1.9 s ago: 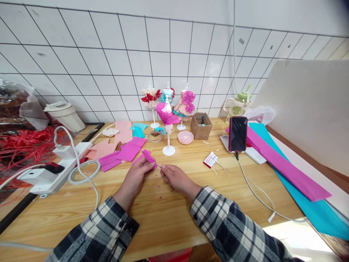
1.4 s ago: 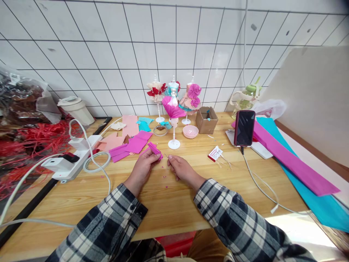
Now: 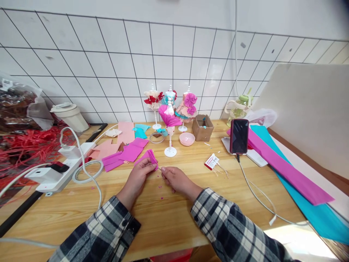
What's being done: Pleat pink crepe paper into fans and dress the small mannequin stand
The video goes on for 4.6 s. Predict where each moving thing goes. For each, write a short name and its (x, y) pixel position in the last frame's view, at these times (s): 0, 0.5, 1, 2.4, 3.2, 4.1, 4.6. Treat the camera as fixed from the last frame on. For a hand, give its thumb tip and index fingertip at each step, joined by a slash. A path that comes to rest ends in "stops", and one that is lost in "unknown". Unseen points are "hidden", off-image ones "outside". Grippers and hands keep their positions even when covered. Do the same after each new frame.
pink crepe paper piece: (152, 157) (148, 158) (150, 160) (152, 161) (155, 182) (157, 164) (156, 168)
black thread snips: (161, 170) (166, 165) (171, 165) (174, 165) (172, 170) (174, 161) (167, 170)
left hand: (158, 166)/(157, 163) (156, 163)/(154, 162) (158, 164)/(155, 163) (159, 164)/(157, 164) (164, 172)/(159, 179) (161, 166)/(161, 165) (163, 169)/(162, 171)
right hand: (161, 168)/(164, 179) (166, 163)/(167, 173) (164, 169)/(165, 172) (166, 167)/(166, 169) (166, 163)/(163, 170) (174, 159)/(170, 168) (167, 167)/(168, 178)

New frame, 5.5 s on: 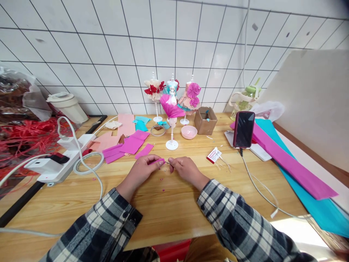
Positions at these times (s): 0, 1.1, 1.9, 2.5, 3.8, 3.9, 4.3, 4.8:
pink crepe paper piece: (158, 161) (145, 156) (136, 160) (139, 158) (136, 159) (136, 159) (137, 160) (138, 161)
black thread snips: (168, 163) (181, 153) (179, 154) (191, 155) stops
tiny pink paper scraps: hidden hidden hidden (155, 169) (161, 195) (161, 195) (162, 195) (159, 197)
left hand: (165, 162)/(163, 164) (154, 155)/(153, 156) (145, 156)/(146, 158) (146, 155)/(147, 157) (144, 155)/(145, 157) (143, 156)/(144, 157) (145, 157)/(146, 158) (146, 158)/(147, 158)
right hand: (169, 159)/(171, 173) (176, 153)/(177, 159) (179, 160)/(182, 147) (158, 201)/(154, 180) (171, 207)/(162, 182) (176, 206)/(169, 180) (166, 227)/(164, 190) (160, 205)/(155, 181)

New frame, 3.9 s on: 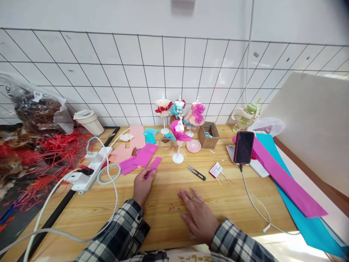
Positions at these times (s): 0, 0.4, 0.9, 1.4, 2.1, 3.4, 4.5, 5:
right hand: (184, 217)/(178, 193) (176, 233)/(173, 202) (170, 215)/(165, 193) (172, 206)/(166, 191) (211, 129)/(211, 118) (168, 221)/(166, 208) (207, 138)/(206, 138) unknown

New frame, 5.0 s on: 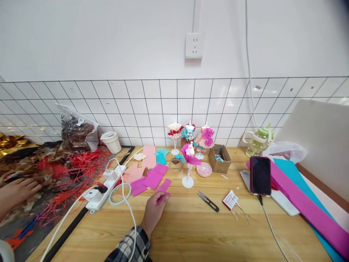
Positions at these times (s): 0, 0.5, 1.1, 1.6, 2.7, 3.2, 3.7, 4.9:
pink crepe paper piece: (161, 199) (167, 196) (183, 207) (182, 206) (180, 212) (185, 212) (184, 217) (183, 209)
left hand: (169, 195)/(170, 196) (167, 194)/(170, 200) (181, 207)/(184, 201) (176, 205)/(180, 199) (177, 211)/(176, 213) (172, 203)/(169, 207) (175, 203)/(173, 205) (172, 200)/(174, 197)

